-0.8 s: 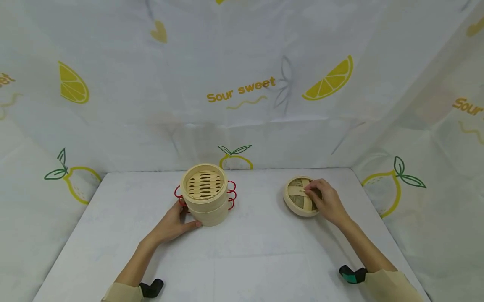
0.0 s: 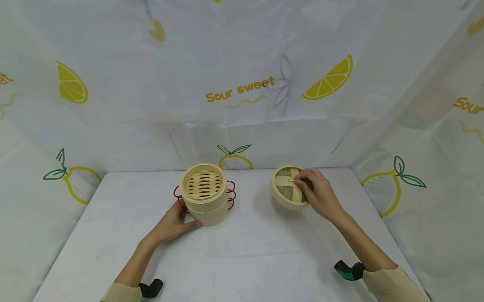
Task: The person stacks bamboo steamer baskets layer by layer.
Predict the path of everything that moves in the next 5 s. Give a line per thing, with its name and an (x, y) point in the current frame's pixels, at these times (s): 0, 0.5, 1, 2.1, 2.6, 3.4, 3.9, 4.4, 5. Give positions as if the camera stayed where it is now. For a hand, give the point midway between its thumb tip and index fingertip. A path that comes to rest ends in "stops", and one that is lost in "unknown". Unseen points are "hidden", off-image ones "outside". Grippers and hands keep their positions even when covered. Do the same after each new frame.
bamboo steamer lid: (292, 186) (281, 178) (271, 174) (249, 169) (241, 167) (221, 167) (211, 171) (205, 174) (201, 175)
right hand: (303, 183) (292, 175) (283, 170) (261, 165) (252, 162) (231, 163) (221, 166) (214, 169) (210, 170)

